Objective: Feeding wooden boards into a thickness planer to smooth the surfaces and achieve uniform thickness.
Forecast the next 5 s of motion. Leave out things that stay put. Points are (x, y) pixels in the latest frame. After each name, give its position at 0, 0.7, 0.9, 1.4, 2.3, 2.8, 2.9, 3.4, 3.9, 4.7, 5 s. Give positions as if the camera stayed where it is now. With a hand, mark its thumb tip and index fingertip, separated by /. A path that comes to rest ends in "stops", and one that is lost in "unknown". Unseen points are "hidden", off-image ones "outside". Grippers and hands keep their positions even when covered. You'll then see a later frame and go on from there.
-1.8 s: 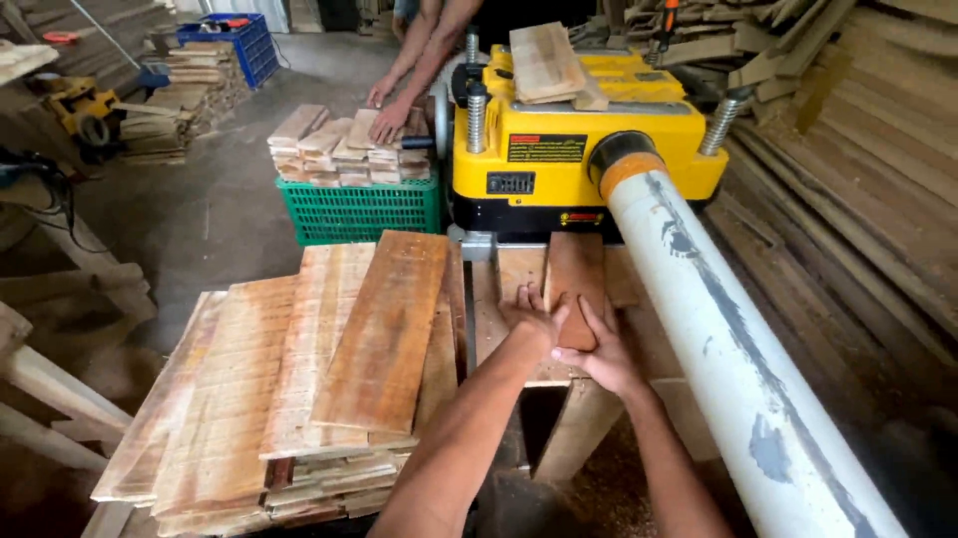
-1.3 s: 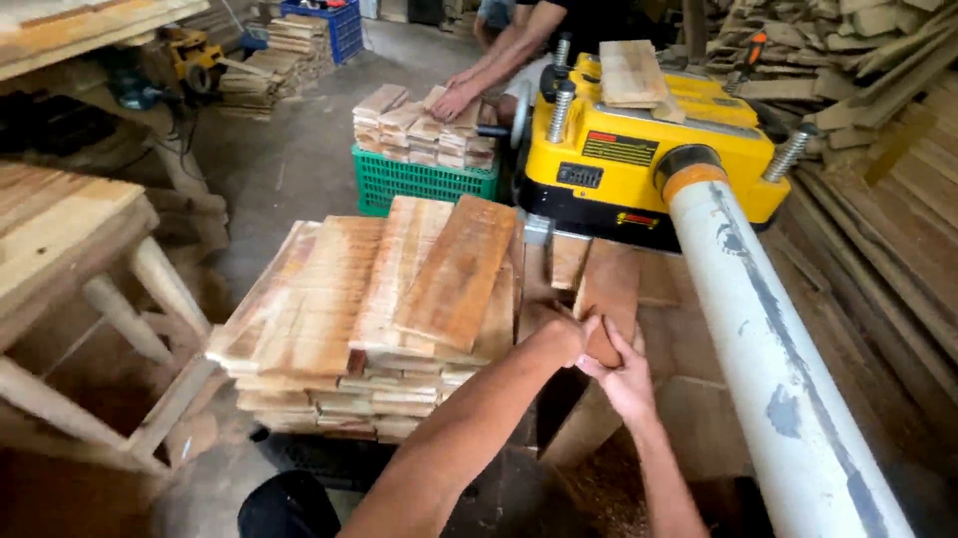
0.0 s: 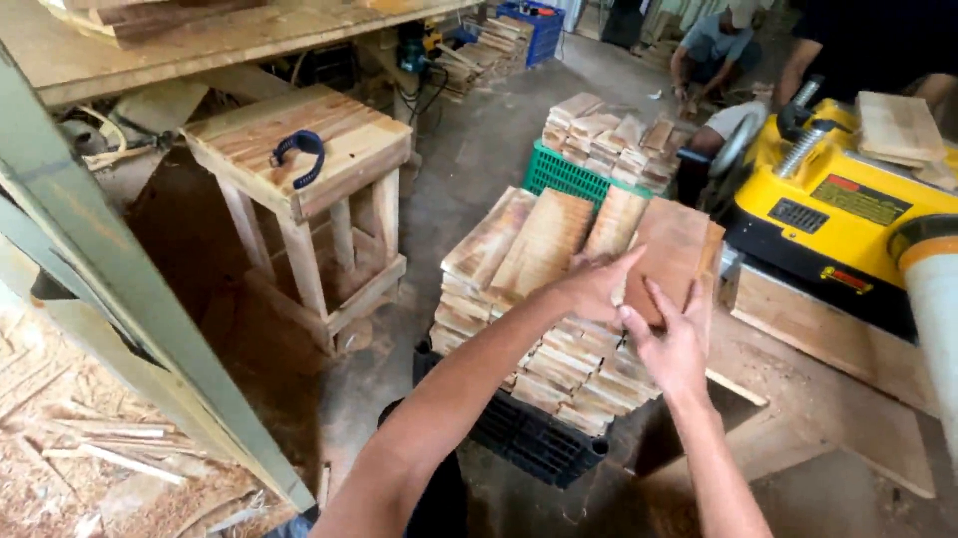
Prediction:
tan board with dark streak: hidden (846, 291) (846, 291) (846, 291) (826, 319) (825, 326) (826, 330) (801, 357) (851, 303) (542, 240) (550, 245)
left hand: (622, 323)/(640, 241) (625, 332)/(642, 250) (631, 333)/(642, 252) (723, 373)/(721, 317) (793, 340)/(771, 316) (792, 380)/(778, 326) (796, 387)/(779, 327) (780, 355)/(753, 364) (812, 305)/(792, 343) (504, 256)/(507, 278) (518, 254)/(519, 271)
right hand: (616, 307)/(644, 274) (622, 307)/(642, 274) (634, 307)/(649, 274) (732, 363)/(757, 342) (799, 330)/(866, 335) (788, 346)/(842, 349) (787, 352)/(841, 354) (804, 378)/(811, 390) (841, 335)/(836, 347) (512, 311)/(559, 267) (533, 308)/(546, 285)

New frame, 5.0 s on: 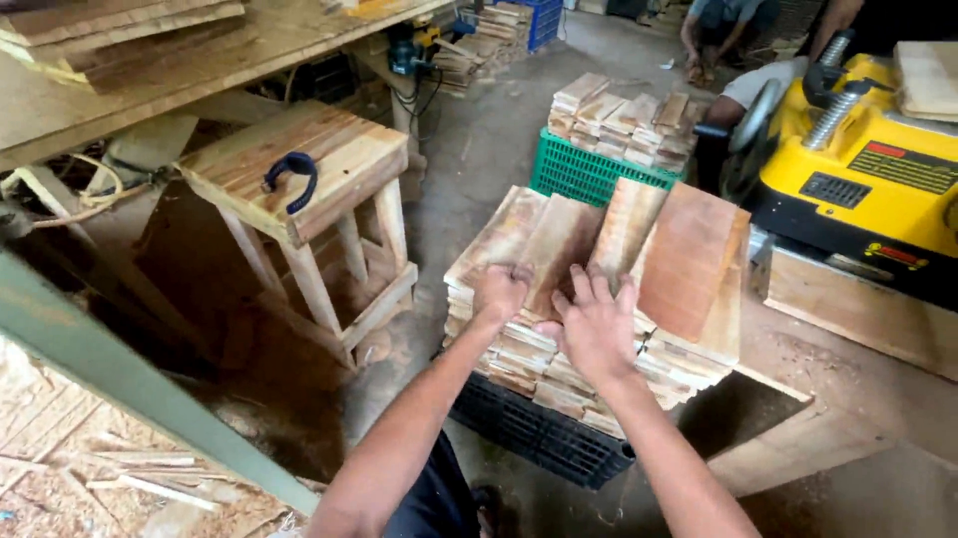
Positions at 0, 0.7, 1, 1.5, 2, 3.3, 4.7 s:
grayish-tan wooden board: hidden (901, 285) (901, 285) (922, 293) (886, 316) (863, 293) (537, 238)
left hand: (523, 268)/(526, 285) (834, 321)/(841, 305) (890, 367)/(860, 332) (896, 371)/(848, 290) (859, 390)/(859, 319) (806, 334)/(785, 348) (667, 284)/(666, 267)
right hand: (540, 327)/(554, 300) (808, 350)/(820, 333) (861, 384)/(882, 364) (872, 363)/outside (846, 380)/(889, 336) (793, 408)/(840, 372) (740, 357)/(746, 339)

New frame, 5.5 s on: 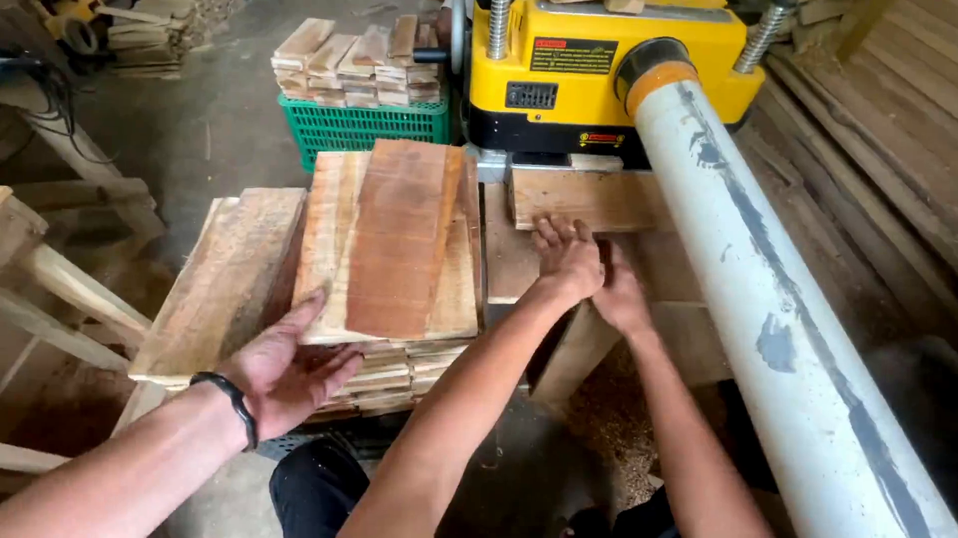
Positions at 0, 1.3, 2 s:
pale wooden board: (596, 163) (596, 163) (601, 187)
left hand: (605, 269)/(576, 224) (616, 255)/(584, 197) (611, 266)/(574, 213)
right hand: (591, 270)/(608, 242) (625, 244)/(656, 201) (610, 215)/(634, 210)

